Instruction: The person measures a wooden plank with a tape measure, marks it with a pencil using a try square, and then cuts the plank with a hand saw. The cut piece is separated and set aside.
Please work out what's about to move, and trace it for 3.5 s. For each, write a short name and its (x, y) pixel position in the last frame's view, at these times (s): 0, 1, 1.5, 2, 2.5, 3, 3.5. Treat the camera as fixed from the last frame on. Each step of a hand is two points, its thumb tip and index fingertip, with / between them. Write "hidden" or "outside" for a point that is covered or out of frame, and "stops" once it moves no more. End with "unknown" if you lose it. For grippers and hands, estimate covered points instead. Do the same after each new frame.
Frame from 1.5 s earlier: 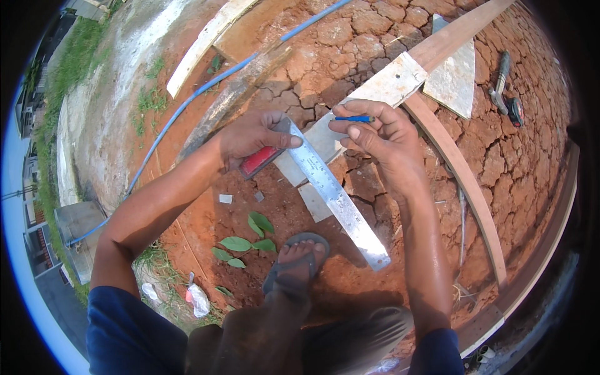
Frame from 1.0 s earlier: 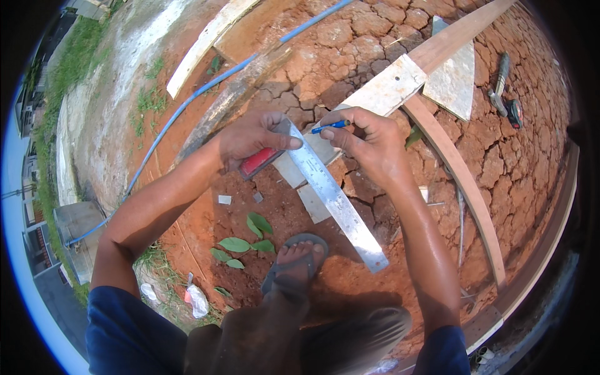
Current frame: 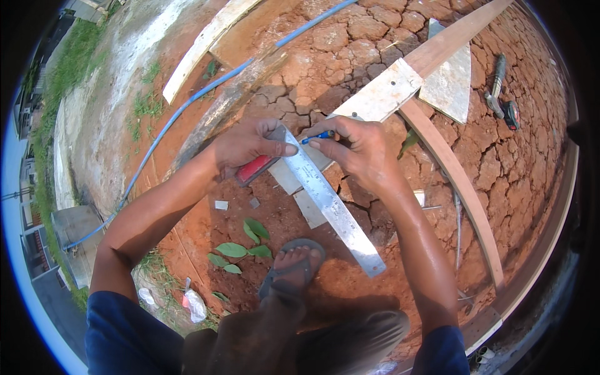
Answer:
steel try square with red handle: (313, 184) (314, 184) (314, 185) (314, 184) (305, 262) (456, 261) (456, 261)
blue pencil: (318, 137) (345, 141) (318, 139) (378, 179) (352, 280) (483, 281) (483, 281)
left hand: (294, 152)/(288, 150) (293, 153)/(288, 149) (294, 152)/(290, 149) (288, 155)/(280, 152) (282, 256)/(278, 222) (289, 182)/(281, 125) (296, 153)/(293, 114)
right hand: (316, 147)/(317, 133) (343, 153)/(342, 139) (320, 150)/(315, 136) (372, 183)/(370, 179) (332, 292)/(337, 288) (469, 289)/(476, 286) (414, 321)/(432, 320)

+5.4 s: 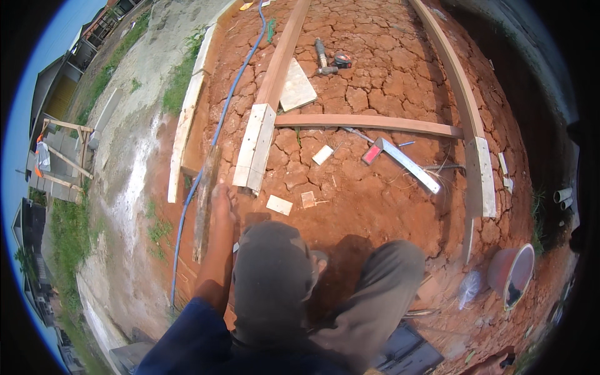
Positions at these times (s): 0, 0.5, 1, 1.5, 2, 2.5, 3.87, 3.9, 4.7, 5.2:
hand saw with black handle: hidden hidden hidden (303, 80) (275, 164) (279, 172) (284, 173) stops
left hand: (221, 182)/(223, 183) (246, 179)/(248, 182) (245, 181)/(241, 182) (239, 183)/(236, 184) (244, 179)/(240, 182) (248, 173)/(241, 179) stops

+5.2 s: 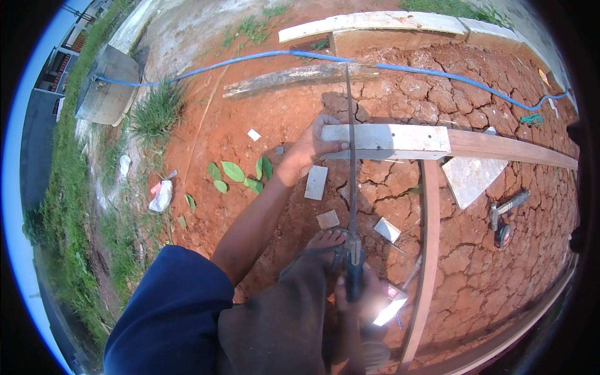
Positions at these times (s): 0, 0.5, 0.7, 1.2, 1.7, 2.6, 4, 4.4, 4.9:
hand saw with black handle: (352, 192) (355, 194) (351, 201) (351, 211) (357, 190) (356, 207) (355, 191) (353, 180) (352, 193)
left hand: (346, 146)/(339, 125) (346, 145)/(339, 124) (344, 146)/(338, 126) (342, 144)/(335, 126) (346, 145)/(339, 126) (347, 146)/(339, 126) (344, 146)/(338, 126) (344, 145)/(338, 127) (344, 131)/(337, 128)
right hand: (339, 281)/(363, 266) (344, 280)/(369, 265) (341, 285)/(366, 273) (335, 292)/(367, 275) (347, 277)/(374, 262) (344, 295)/(372, 282) (347, 276)/(374, 261) (345, 268)/(372, 250) (339, 280)/(364, 261)

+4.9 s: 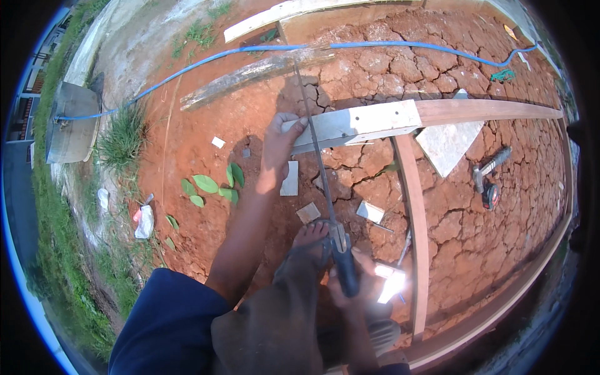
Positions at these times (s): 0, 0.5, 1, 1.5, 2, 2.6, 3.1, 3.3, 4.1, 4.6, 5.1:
hand saw with black handle: (325, 186) (325, 185) (330, 203) (324, 164) (321, 164) (330, 202) (325, 194) (318, 159) (314, 145) (325, 191) (330, 216)
left hand: (306, 123)/(299, 120) (307, 120)/(300, 119) (306, 120)/(299, 120) (307, 119)/(300, 119) (297, 110)/(298, 119) stops
right hand: (330, 275)/(351, 252) (336, 274)/(356, 252) (330, 272)/(353, 251) (332, 254)/(357, 230) (333, 259)/(354, 236) (326, 275)/(345, 252) (326, 269)/(350, 248) (327, 252)/(348, 229) (324, 238)/(346, 214) (323, 267)/(346, 243) (322, 289)/(343, 267)

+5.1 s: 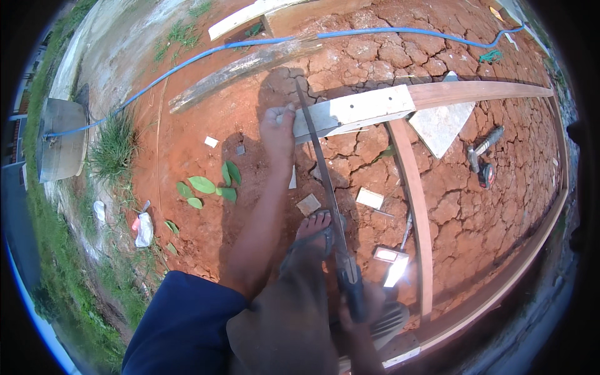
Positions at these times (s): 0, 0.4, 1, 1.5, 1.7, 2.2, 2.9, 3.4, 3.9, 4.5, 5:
hand saw with black handle: (333, 206) (332, 208) (306, 121) (316, 149) (330, 198) (317, 183) (331, 218) (324, 201) (318, 198) (325, 196) (314, 155)
left hand: (290, 107)/(290, 114) (290, 105)/(290, 113) (290, 105)/(290, 112) (290, 103)/(291, 111) (276, 104)/(282, 105) (291, 118)/(289, 134) (289, 118)/(291, 130) (285, 120)/(294, 120) (282, 121)/(292, 122) (288, 118)/(294, 119) (292, 120)/(296, 119)
right hand: (331, 280)/(351, 256) (331, 274)/(353, 250) (317, 215)/(337, 182) (326, 228)/(344, 206) (336, 289)/(351, 274) (321, 272)/(340, 247) (328, 294)/(348, 271) (326, 294)/(344, 272) (318, 292)/(333, 265) (324, 269)/(345, 248) (321, 248)/(340, 217)

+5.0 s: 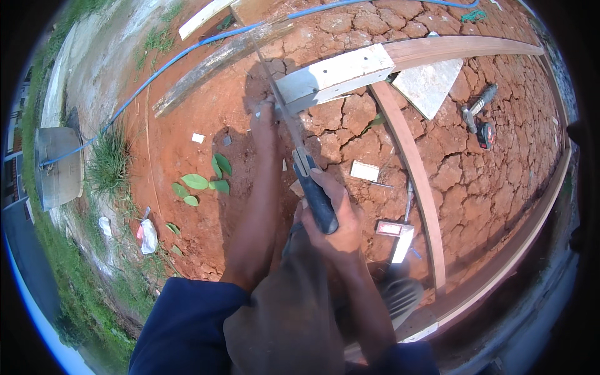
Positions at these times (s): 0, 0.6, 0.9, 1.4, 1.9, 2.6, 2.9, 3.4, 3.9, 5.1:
hand saw with black handle: (292, 131) (319, 193) (315, 180) (325, 200) (310, 169) (321, 195) (310, 171) (320, 196) (321, 188) (317, 188)
left hand: (271, 103)/(276, 101) (258, 103)/(270, 103) (260, 99)/(271, 100) (257, 99)/(268, 99) (258, 101)/(270, 102) (260, 99)/(268, 104) (260, 98)/(268, 100) (257, 102)/(266, 102) (260, 102)/(264, 101) (265, 100)/(268, 100)
right hand: (314, 228)/(327, 192) (325, 270)/(337, 243) (322, 261)/(337, 232) (330, 279)/(347, 254) (319, 250)/(331, 220) (323, 264)/(334, 236) (316, 248)/(328, 218) (322, 268)/(332, 241) (323, 254)/(338, 231) (329, 254)/(342, 234)

